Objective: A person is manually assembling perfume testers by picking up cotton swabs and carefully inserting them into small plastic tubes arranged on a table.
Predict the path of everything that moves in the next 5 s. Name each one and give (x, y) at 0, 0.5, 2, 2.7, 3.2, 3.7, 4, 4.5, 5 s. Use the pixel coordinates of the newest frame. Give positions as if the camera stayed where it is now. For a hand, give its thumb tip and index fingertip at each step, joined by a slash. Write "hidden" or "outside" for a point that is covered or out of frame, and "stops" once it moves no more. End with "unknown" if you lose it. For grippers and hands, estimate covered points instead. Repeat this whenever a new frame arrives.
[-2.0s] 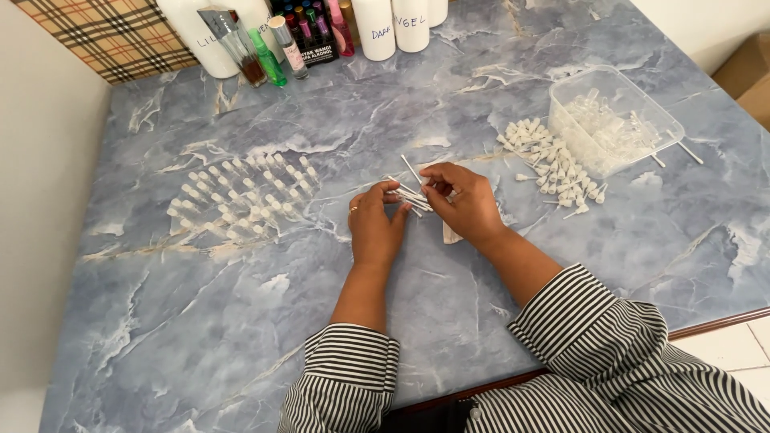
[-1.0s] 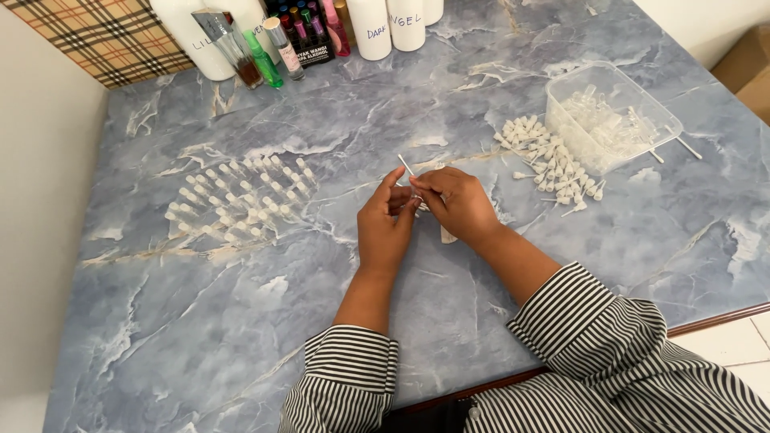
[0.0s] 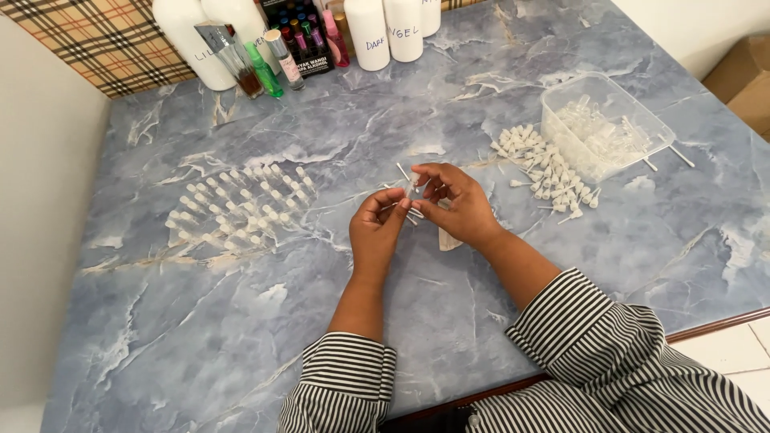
small clear vial with white cap: (411, 190) (411, 188) (327, 209) (307, 208) (308, 213) (307, 212) (311, 217) hidden hidden
left hand: (408, 201)/(399, 189) (408, 200)/(393, 184) (328, 226)/(320, 204) (316, 233)/(304, 211) (314, 232)/(303, 212) (315, 233)/(304, 213) (313, 228)/(310, 210) (357, 219)/(359, 203) (426, 212)/(405, 175)
right hand: (413, 204)/(415, 168) (424, 191)/(422, 175) (336, 212)/(336, 201) (317, 212)/(312, 203) (316, 214)/(314, 209) (316, 213)/(316, 209) (319, 205)/(320, 205) (412, 164)/(412, 157) (431, 185)/(430, 177)

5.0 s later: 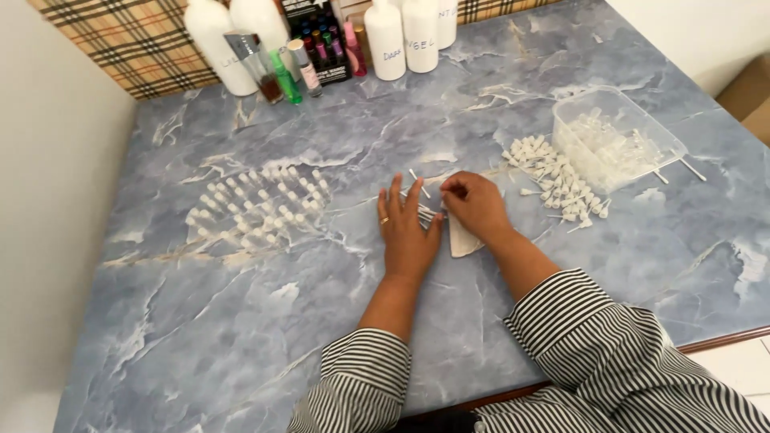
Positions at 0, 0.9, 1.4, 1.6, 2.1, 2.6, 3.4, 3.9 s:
left hand: (439, 221)/(420, 184) (443, 233)/(432, 191) (444, 232)/(431, 191) (444, 233)/(431, 191) (437, 220)/(420, 184) (458, 211)/(449, 176) (590, 153)/(609, 161) (612, 141)/(606, 139)
right hand: (444, 195)/(443, 187) (435, 208)/(438, 201) (436, 208)/(437, 201) (436, 208)/(437, 200) (497, 161)/(496, 155) (551, 128)/(552, 122) (634, 146)/(604, 132) (617, 147)/(611, 131)

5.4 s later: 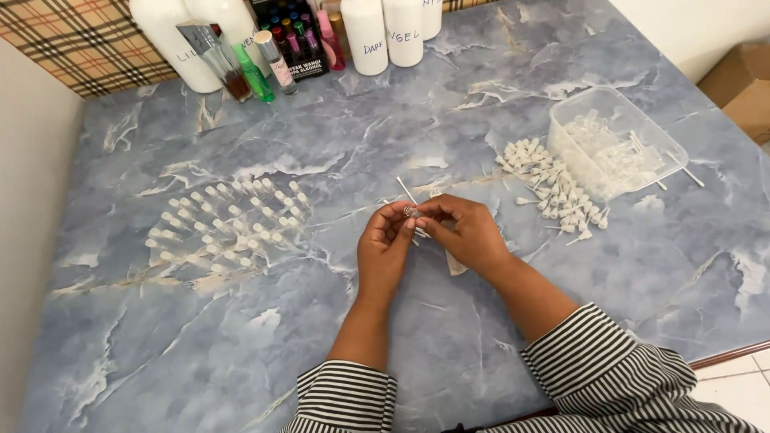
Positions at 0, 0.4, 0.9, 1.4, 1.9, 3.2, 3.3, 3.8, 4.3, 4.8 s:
cream wiping cloth: (455, 257) (455, 257) (455, 257) (462, 238) (457, 235) (454, 245) stops
left hand: (414, 220)/(405, 202) (413, 221)/(405, 205) (417, 223)/(405, 207) (412, 216)/(400, 204) (417, 218)/(408, 205) (423, 219)/(414, 202) (421, 218)/(412, 203) (419, 219)/(410, 199) (425, 219)/(414, 208) (427, 220)/(423, 209)
right hand: (418, 221)/(415, 211) (422, 218)/(422, 210) (459, 197)/(459, 185) (453, 221)/(449, 193) (457, 202)/(458, 203) (439, 221)/(438, 214) (438, 222)/(436, 214) (435, 223)/(434, 216) (435, 213)/(430, 211) (434, 215)/(431, 209)

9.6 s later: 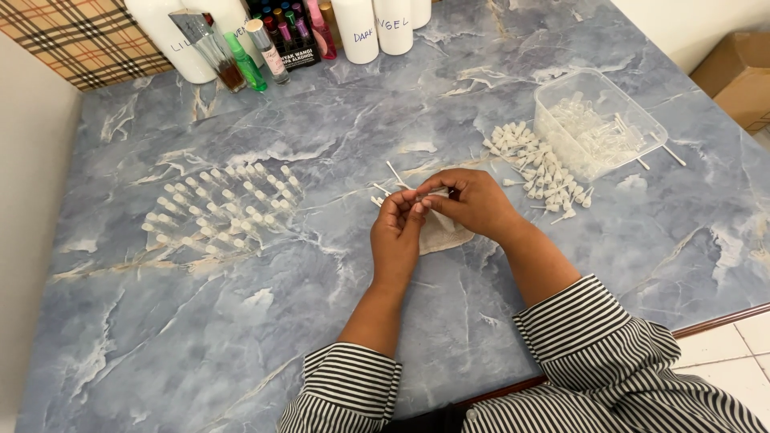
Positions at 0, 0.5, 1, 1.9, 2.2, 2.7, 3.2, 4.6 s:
small clear open vial: (417, 200) (422, 198) (419, 198) (404, 196) (362, 196) (361, 194) (363, 198) (382, 199)
cream wiping cloth: (442, 227) (441, 229) (445, 228) (451, 220) (466, 222) (465, 226) (469, 220) (469, 220)
left hand: (420, 203)/(417, 194) (417, 201)/(416, 193) (419, 199)/(419, 197) (399, 200)/(397, 192) (350, 198)/(344, 191) (359, 192)/(356, 179) (374, 196)/(356, 176) (393, 205)/(390, 188)
right hand: (422, 202)/(420, 192) (424, 207)/(419, 192) (423, 200)/(423, 190) (440, 193)/(438, 182) (472, 192)/(462, 181) (434, 203)/(435, 197) (412, 218)/(418, 216) (442, 187)/(444, 188)

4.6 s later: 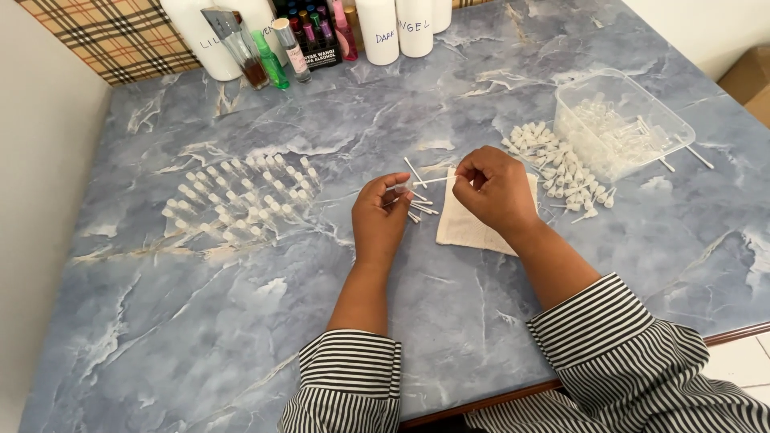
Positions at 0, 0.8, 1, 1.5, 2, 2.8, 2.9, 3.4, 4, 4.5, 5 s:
small clear open vial: (398, 189) (412, 188) stops
left hand: (409, 195)/(407, 178) (423, 195)/(418, 177) stops
right hand: (459, 178)/(462, 179) (442, 186)/(439, 181) (441, 185)/(433, 182) (447, 184)/(432, 179) (445, 189)/(445, 187) (446, 187)/(446, 185) (449, 187)/(448, 187) (448, 187)/(448, 185) (447, 187)/(446, 186) stops

